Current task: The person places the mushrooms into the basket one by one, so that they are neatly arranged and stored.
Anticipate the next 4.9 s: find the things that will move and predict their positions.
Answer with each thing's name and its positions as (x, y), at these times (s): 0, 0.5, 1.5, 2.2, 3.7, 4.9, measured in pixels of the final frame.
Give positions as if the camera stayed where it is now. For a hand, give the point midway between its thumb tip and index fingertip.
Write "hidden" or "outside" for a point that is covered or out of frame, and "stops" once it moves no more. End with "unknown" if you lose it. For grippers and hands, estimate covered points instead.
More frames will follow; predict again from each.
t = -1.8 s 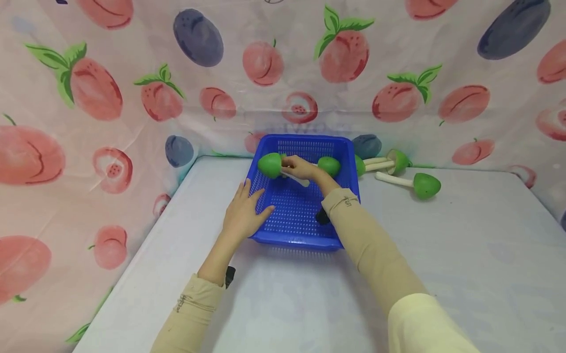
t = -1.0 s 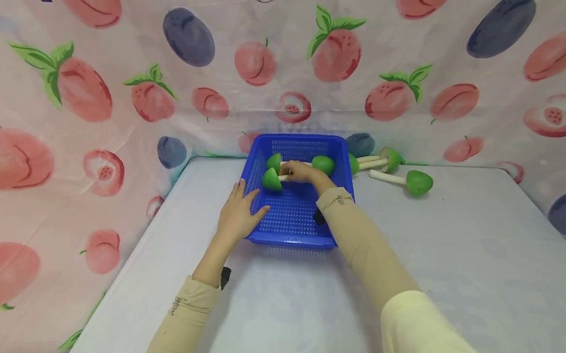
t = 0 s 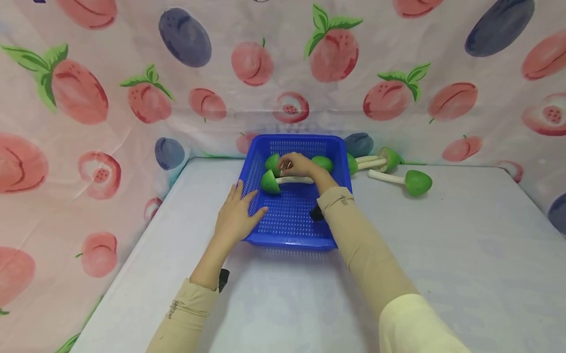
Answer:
right hand: (281, 172) (282, 162) (276, 117) (324, 118) (407, 173) (409, 177)

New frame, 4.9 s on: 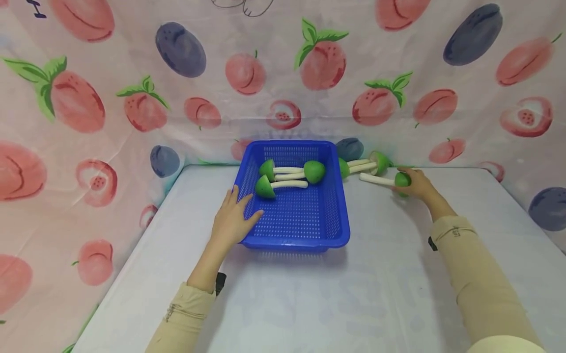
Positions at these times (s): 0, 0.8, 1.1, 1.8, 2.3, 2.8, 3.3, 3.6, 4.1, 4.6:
green-capped toy mushroom: (393, 182) (396, 182) (397, 176) (382, 165) (359, 163) (335, 170) (317, 174) (307, 177) (302, 183) (302, 187)
right hand: (397, 179) (400, 179) (400, 175) (388, 167) (366, 163) (344, 170) (324, 173) (315, 175) (309, 182) (308, 186)

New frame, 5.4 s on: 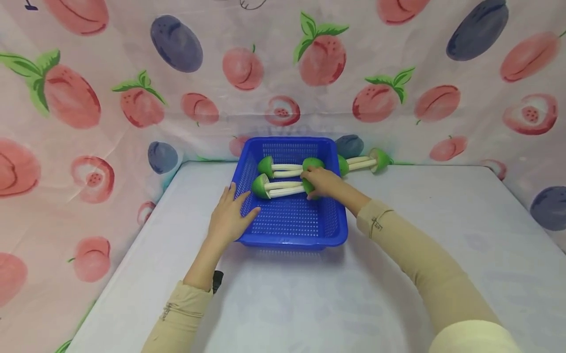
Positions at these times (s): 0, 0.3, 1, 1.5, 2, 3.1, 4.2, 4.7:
green-capped toy mushroom: (351, 166) (351, 166) (351, 166) (351, 166) (351, 166) (351, 166) (349, 168) (360, 178)
green-capped toy mushroom: (371, 159) (371, 159) (371, 159) (371, 159) (371, 159) (371, 159) (371, 159) (389, 176)
right hand: (305, 188) (304, 186) (303, 179) (306, 172) (309, 171) (342, 157) (344, 168) (352, 179)

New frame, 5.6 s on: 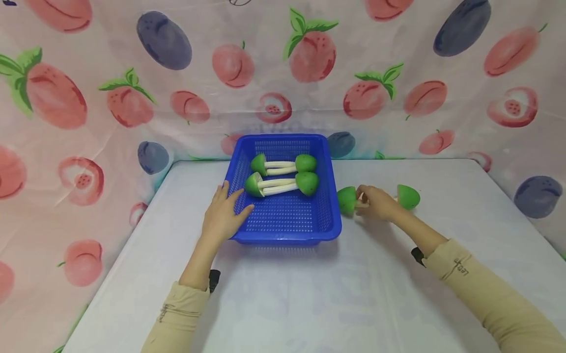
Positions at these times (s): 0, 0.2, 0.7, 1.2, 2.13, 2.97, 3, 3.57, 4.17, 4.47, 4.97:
green-capped toy mushroom: (358, 203) (358, 203) (357, 204) (357, 199) (366, 178) (361, 170) (360, 171) (344, 153) (318, 134) (304, 132) (272, 142)
green-capped toy mushroom: (399, 198) (399, 211) stops
right hand: (358, 204) (363, 203) (359, 206) (357, 199) (363, 175) (356, 169) (355, 169) (341, 152) (315, 134) (298, 132) (267, 143)

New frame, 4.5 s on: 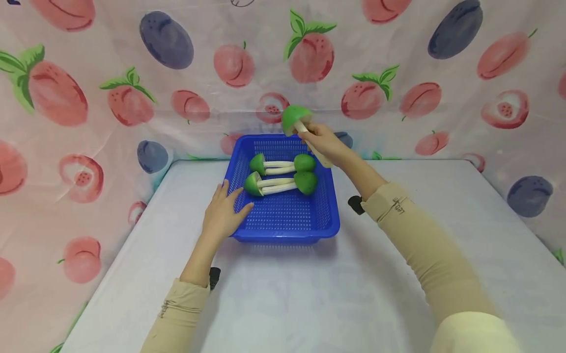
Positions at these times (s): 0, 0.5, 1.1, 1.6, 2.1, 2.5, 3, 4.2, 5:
green-capped toy mushroom: (303, 131) (272, 141) (265, 166) (256, 176) (259, 193) (265, 203) (267, 204) stops
right hand: (297, 131) (267, 142) (262, 170) (260, 179) (263, 195) (266, 204) (268, 205) (324, 181) (394, 197)

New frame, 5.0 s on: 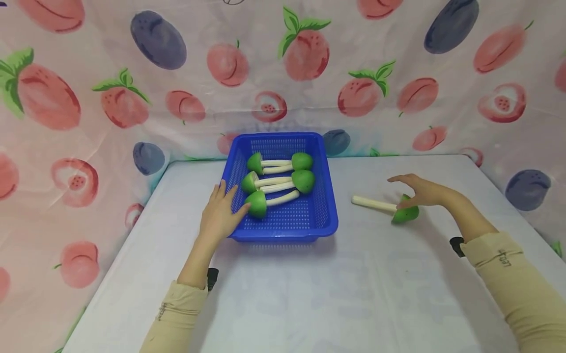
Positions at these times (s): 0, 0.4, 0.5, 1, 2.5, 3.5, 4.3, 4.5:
green-capped toy mushroom: (394, 208) (394, 208) (394, 208) (392, 208) (372, 172) (355, 167) (328, 175) (318, 178)
right hand: (392, 195) (392, 199) (392, 200) (394, 206) (379, 173) (366, 167) (334, 175) (323, 178)

